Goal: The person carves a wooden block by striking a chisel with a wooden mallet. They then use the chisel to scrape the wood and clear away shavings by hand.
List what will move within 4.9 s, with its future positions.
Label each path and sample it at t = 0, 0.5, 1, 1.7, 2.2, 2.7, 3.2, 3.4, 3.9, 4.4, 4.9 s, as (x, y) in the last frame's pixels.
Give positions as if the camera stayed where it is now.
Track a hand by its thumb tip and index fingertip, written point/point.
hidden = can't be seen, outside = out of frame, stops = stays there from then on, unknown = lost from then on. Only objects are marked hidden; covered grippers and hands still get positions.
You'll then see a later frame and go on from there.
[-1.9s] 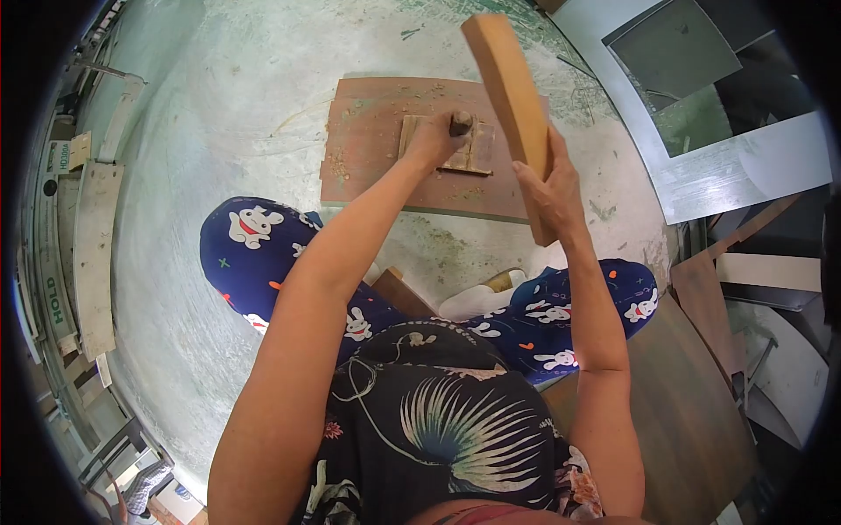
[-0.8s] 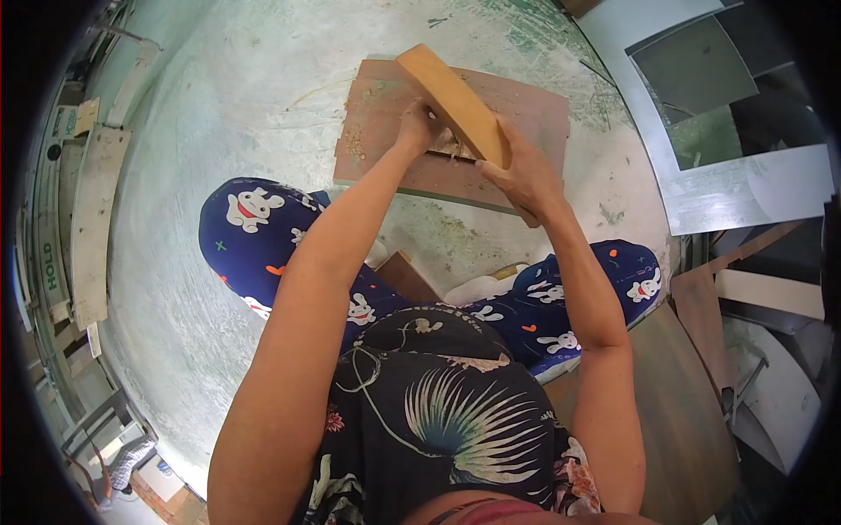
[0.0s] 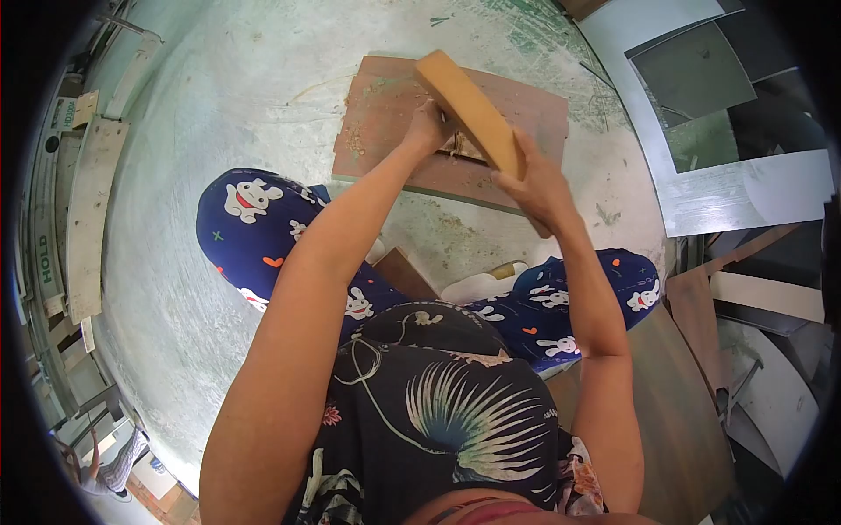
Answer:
long wooden mallet bar: (482, 125) (528, 103) (507, 126) (538, 105) (521, 99) (489, 119) (523, 110) (520, 100) (510, 96) (481, 136) (479, 127)
wooden-handled chisel: (444, 118) (450, 108) (474, 116) (460, 108) (458, 112) (451, 116) (453, 111) (457, 111) (458, 105) (346, 31) (338, 53)
left hand: (459, 122)/(452, 110) (458, 115)/(450, 105) (481, 126)/(475, 109) (470, 118)/(460, 104) (469, 123)/(462, 109) (463, 127)/(456, 111) (463, 122)/(455, 109) (472, 125)/(464, 110) (465, 121)/(457, 93) (340, 49)/(348, 29) (342, 79)/(341, 58)
right hand: (500, 171)/(515, 125) (530, 153)/(553, 114) (513, 172)/(537, 131) (537, 156)/(561, 117) (525, 159)/(548, 112) (505, 173)/(525, 124) (525, 162)/(546, 119) (525, 164)/(550, 116) (513, 137)/(528, 113) (488, 161)/(498, 145) (485, 155)/(497, 135)

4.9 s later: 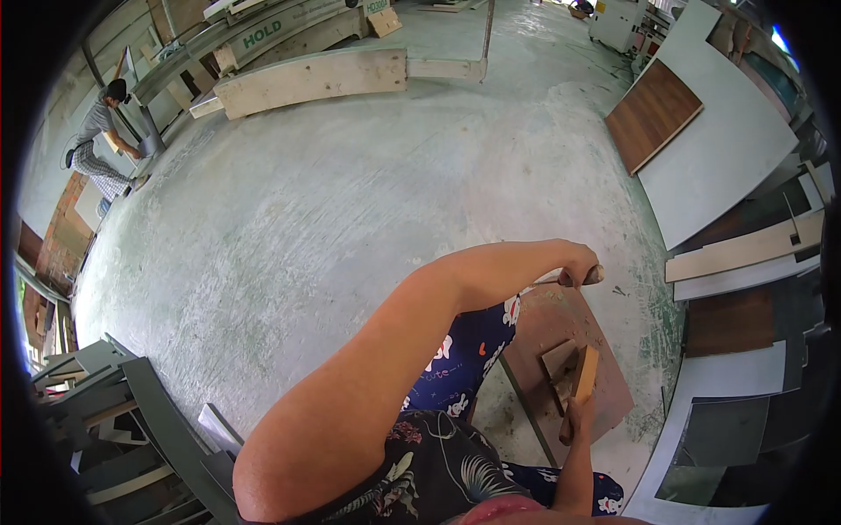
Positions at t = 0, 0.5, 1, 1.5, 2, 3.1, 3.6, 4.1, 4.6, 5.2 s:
long wooden mallet bar: (583, 382) (585, 374) (600, 369) (595, 367) (593, 368) (593, 367) (594, 367) (599, 369) (617, 381) (600, 450)
left hand: (573, 292)/(581, 278) (572, 286)/(583, 273) (567, 285)/(576, 273) (567, 296)/(579, 283) (566, 294)/(578, 280) (565, 291)/(575, 280) (564, 292)/(576, 277) (562, 287)/(572, 274) (559, 285)/(568, 271) (557, 281)/(564, 275)
right hand: (571, 400)/(586, 395) (573, 391)/(586, 388) (587, 381)/(597, 382) (580, 380)/(593, 381) (579, 382)/(591, 383) (578, 382)/(592, 382) (579, 381)/(591, 383) (584, 380)/(595, 382) (604, 383)/(609, 388) (613, 437)/(604, 440)

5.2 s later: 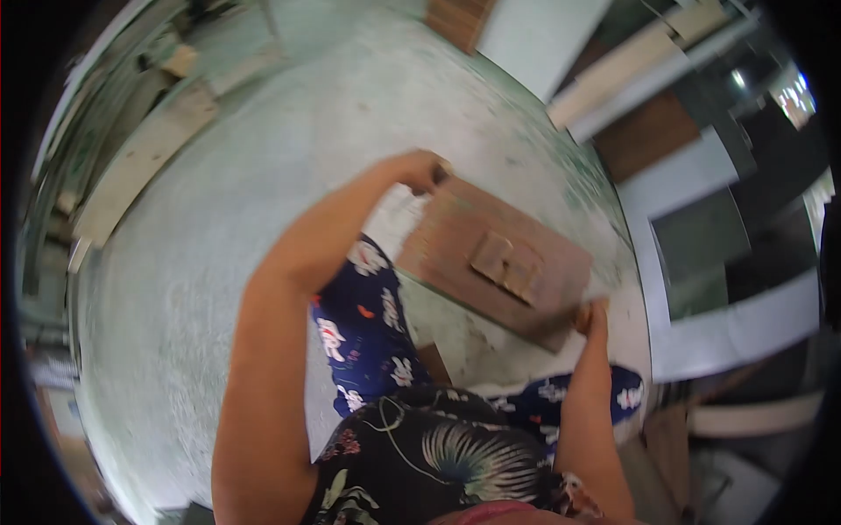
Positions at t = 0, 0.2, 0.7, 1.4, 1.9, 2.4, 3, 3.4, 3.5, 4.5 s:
long wooden mallet bar: (587, 315) (578, 316) (578, 309) (573, 281) (534, 254) (550, 229) (549, 221) (504, 234) stops
wooden-handled chisel: (435, 175) (434, 175) (435, 178) (478, 192) (482, 189) (488, 228) (487, 233) (480, 238) (481, 237) (474, 235)
left hand: (429, 195)/(434, 184) (432, 190)/(436, 180) (434, 193)/(436, 183) (472, 206)/(479, 190) (482, 205)/(483, 183) (496, 239)/(489, 223) (493, 246)/(490, 231) stops
right hand: (592, 297)/(586, 304) (580, 299)/(574, 304) (583, 290)/(573, 297) (569, 271)/(565, 277) (529, 262)/(538, 251) (544, 238)/(548, 233) (543, 248)/(559, 221) (516, 273)/(528, 232) stops

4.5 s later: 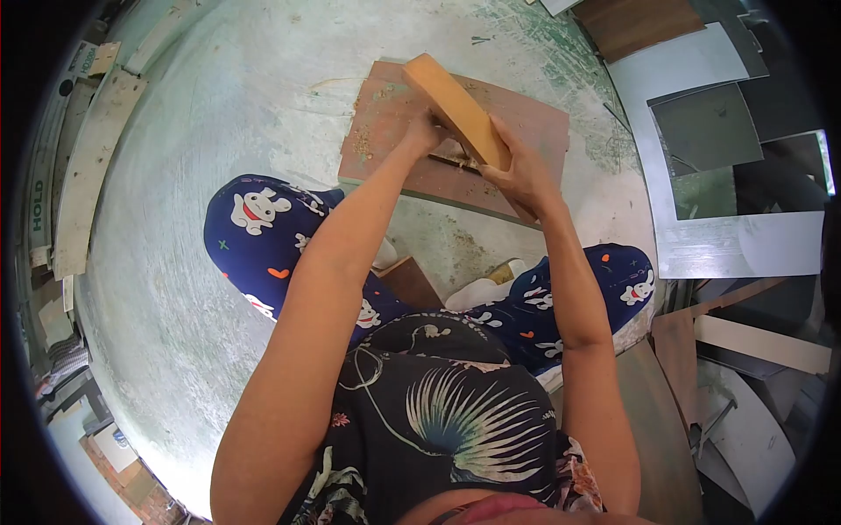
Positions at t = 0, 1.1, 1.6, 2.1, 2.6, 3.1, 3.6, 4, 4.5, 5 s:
long wooden mallet bar: (469, 121) (492, 103) (562, 111) (588, 144) (614, 157) (610, 154) (599, 134) (602, 134) (559, 135) (581, 137)
wooden-handled chisel: (438, 123) (454, 115) (485, 127) (516, 128) (508, 125) (501, 126) (496, 126) (499, 128) (488, 126) (504, 133)
left hand: (456, 129)/(449, 118) (465, 126)/(461, 120) (493, 139)/(488, 121) (516, 138)/(513, 119) (514, 136)/(511, 124) (507, 136)/(503, 129) (502, 136)/(498, 127) (506, 139)/(500, 123) (493, 135)/(492, 125) (515, 147)/(506, 129)
right hand: (488, 170)/(499, 118) (507, 156)/(524, 105) (554, 173)/(588, 123) (574, 186)/(608, 156) (603, 173)/(628, 149) (598, 170)/(626, 142) (586, 171)/(618, 132) (584, 176)/(629, 129) (557, 184)/(583, 143) (574, 180)/(604, 139)

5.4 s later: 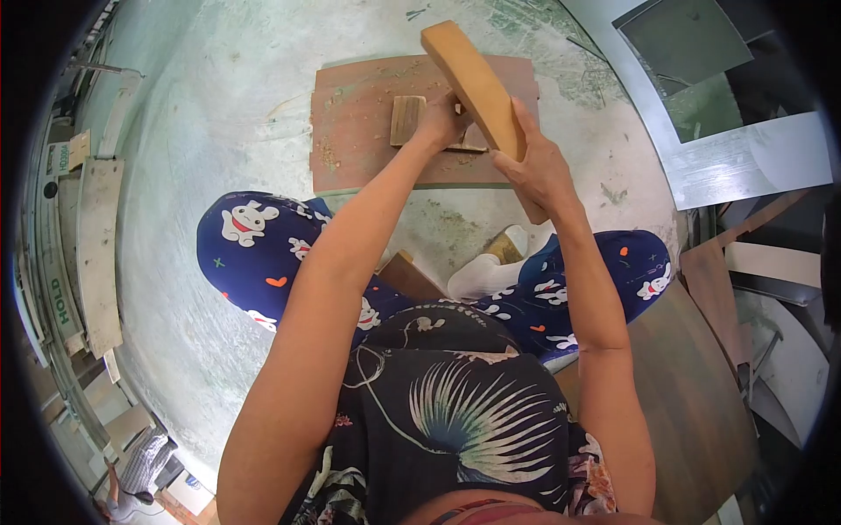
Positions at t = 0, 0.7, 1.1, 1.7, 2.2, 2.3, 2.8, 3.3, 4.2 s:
long wooden mallet bar: (488, 105) (526, 78) (509, 61) (485, 99) (489, 87) (491, 88) (498, 83) (495, 77) (498, 74)
wooden-handled chisel: (461, 109) (464, 94) (462, 96) (440, 93) (441, 95) (441, 95) (457, 99) stops
left hand: (475, 113)/(470, 97) (473, 106)/(466, 89) (469, 108)/(459, 86) (448, 103)/(434, 85) (451, 106)/(435, 89) (453, 108)/(437, 89) (472, 113)/(458, 91) stops
right hand: (500, 155)/(517, 99) (530, 132)/(559, 76) (520, 135)/(547, 67) (501, 150)/(517, 94) (505, 147)/(524, 88) (505, 146)/(523, 87) (512, 142)/(531, 84) (513, 139)/(529, 81) (510, 133)/(532, 78)

